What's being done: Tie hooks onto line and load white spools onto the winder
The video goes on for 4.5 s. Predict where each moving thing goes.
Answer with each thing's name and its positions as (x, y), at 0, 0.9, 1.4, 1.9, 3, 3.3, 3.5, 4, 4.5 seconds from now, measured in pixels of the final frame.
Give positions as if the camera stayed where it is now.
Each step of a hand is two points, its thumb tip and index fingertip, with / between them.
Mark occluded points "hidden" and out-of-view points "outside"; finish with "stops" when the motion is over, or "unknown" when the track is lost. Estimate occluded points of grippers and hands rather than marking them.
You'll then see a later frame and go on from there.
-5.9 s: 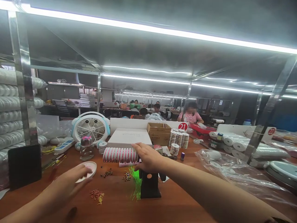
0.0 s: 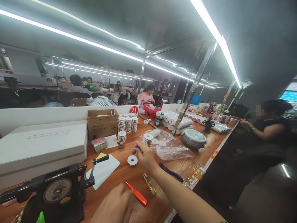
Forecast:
small purple stamp: (136, 149) (163, 153) (163, 152) (158, 133) (152, 131) (157, 132) (151, 133) (159, 136) (160, 130)
short stack of wound white spools: hidden hidden hidden hidden (143, 129) (148, 133) (142, 130) (149, 136) (149, 135)
right hand: (136, 149)/(133, 142) (164, 153)/(161, 145) (164, 151)/(160, 145) (159, 133)/(155, 126) (152, 128)/(149, 124) (157, 131)/(153, 126) (149, 134)/(145, 130) (159, 134)/(156, 129) (160, 129)/(158, 124)

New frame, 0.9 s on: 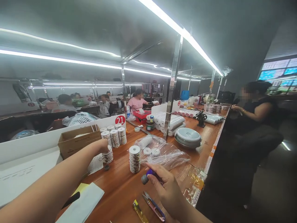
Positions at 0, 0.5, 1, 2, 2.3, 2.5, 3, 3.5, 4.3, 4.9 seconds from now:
small purple stamp: (148, 177) (149, 174) (142, 149) (136, 146) (142, 147) (136, 149) (145, 150) (145, 143) (146, 150) (135, 156)
short stack of wound white spools: hidden hidden hidden (128, 145) (134, 148) (127, 146) (136, 151) (136, 150) (137, 152) (120, 172)
left hand: (111, 150)/(109, 148) (112, 150)/(111, 147) (116, 148)/(115, 146) (126, 153)/(134, 144) (131, 157)/(140, 150) (124, 151)/(131, 143) (131, 158)/(140, 151) (130, 156)/(140, 152) (134, 160)/(142, 152) (117, 181)/(123, 172)
right hand: (150, 175)/(144, 166) (151, 172)/(145, 165) (143, 148)/(137, 140) (136, 143)/(132, 139) (142, 145)/(137, 140) (134, 151)/(129, 146) (145, 148)/(141, 143) (146, 142)/(142, 136) (146, 149)/(143, 143) (134, 156)/(128, 150)

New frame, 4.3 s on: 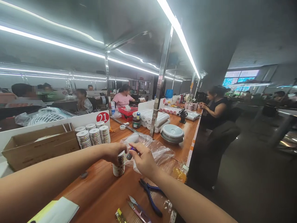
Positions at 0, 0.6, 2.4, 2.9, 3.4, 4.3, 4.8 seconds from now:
small purple stamp: (131, 153) (119, 160) (131, 163) (118, 165) (133, 168) (130, 168) (120, 169)
stack of wound white spools: (119, 165) (117, 168) (118, 173) (115, 174) (116, 174) (118, 174) (110, 161)
short stack of wound white spools: (121, 155) (99, 182) (95, 190) stops
left hand: (117, 165)/(127, 154) (95, 193)/(103, 180) (116, 176)/(125, 164) (103, 166)/(116, 159) unknown
right hand: (131, 151)/(127, 145) (117, 160)/(110, 154) (130, 161)/(127, 155) (118, 165)/(113, 157) (133, 166)/(129, 158) (130, 165)/(125, 158) (118, 171)/(113, 164)

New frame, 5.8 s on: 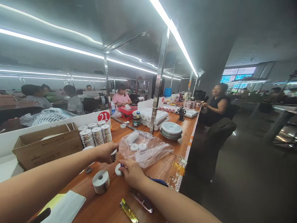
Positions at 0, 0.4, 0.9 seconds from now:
small purple stamp: (123, 166) (132, 156) (139, 161)
stack of wound white spools: (114, 155) (121, 165) (123, 166)
left hand: (110, 161)/(118, 153) (117, 171)/(127, 157) (118, 174)/(129, 160)
right hand: (121, 168)/(117, 161) (132, 157)/(129, 148) (139, 160)/(135, 152)

